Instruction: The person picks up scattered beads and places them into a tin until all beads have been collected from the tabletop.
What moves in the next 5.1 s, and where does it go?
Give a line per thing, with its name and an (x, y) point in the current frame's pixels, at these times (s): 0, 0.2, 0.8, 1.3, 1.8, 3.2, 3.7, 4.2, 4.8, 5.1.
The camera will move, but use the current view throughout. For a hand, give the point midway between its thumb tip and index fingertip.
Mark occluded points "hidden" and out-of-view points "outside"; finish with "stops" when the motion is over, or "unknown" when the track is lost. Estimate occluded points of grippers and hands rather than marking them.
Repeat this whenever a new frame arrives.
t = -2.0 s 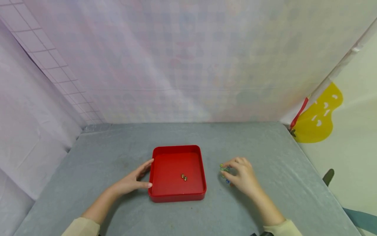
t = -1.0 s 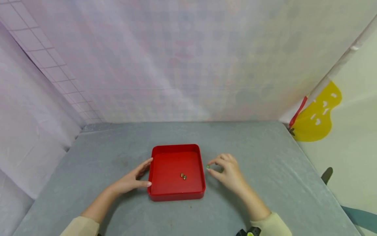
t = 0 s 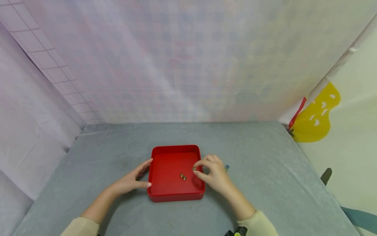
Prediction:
green glass bead: (194, 169) (192, 169) (188, 177) stops
right hand: (199, 169) (197, 168) (196, 169) (197, 169) (198, 170) (213, 167) (219, 167) (225, 167) (231, 169) (232, 169)

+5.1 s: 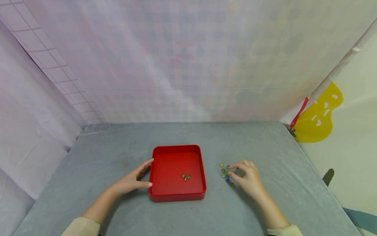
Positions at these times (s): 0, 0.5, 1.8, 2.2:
right hand: (233, 170) (235, 175) (235, 184) (236, 183)

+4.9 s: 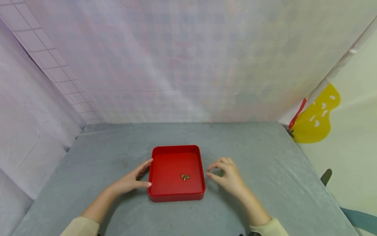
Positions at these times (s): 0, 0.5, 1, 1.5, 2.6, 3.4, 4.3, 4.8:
amber glass bead: (207, 171) (201, 173) (197, 175) (195, 176) (175, 175) stops
right hand: (212, 171) (206, 172) (202, 174) (200, 175) (204, 174) (216, 173) (226, 172) (229, 172)

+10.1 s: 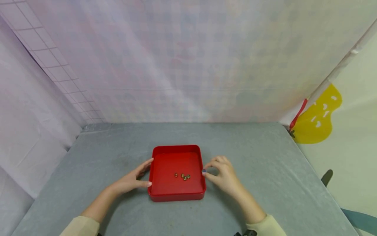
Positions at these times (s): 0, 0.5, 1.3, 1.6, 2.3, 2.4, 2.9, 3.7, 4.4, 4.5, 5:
blue glass bead: (204, 171) (200, 173) (196, 175) (196, 175) (187, 182) stops
right hand: (208, 170) (204, 172) (201, 174) (200, 174) (202, 174) (202, 174) (206, 173) (214, 171) (222, 170) (223, 170) (228, 169)

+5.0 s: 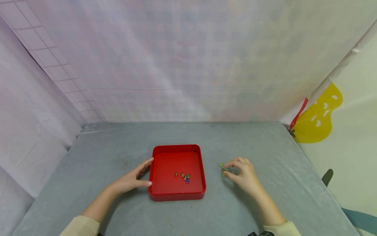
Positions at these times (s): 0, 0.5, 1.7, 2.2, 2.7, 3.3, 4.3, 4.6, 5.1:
blue glass bead: hidden hidden hidden (229, 175) (229, 175) (228, 173) (224, 171) (222, 171) (219, 169)

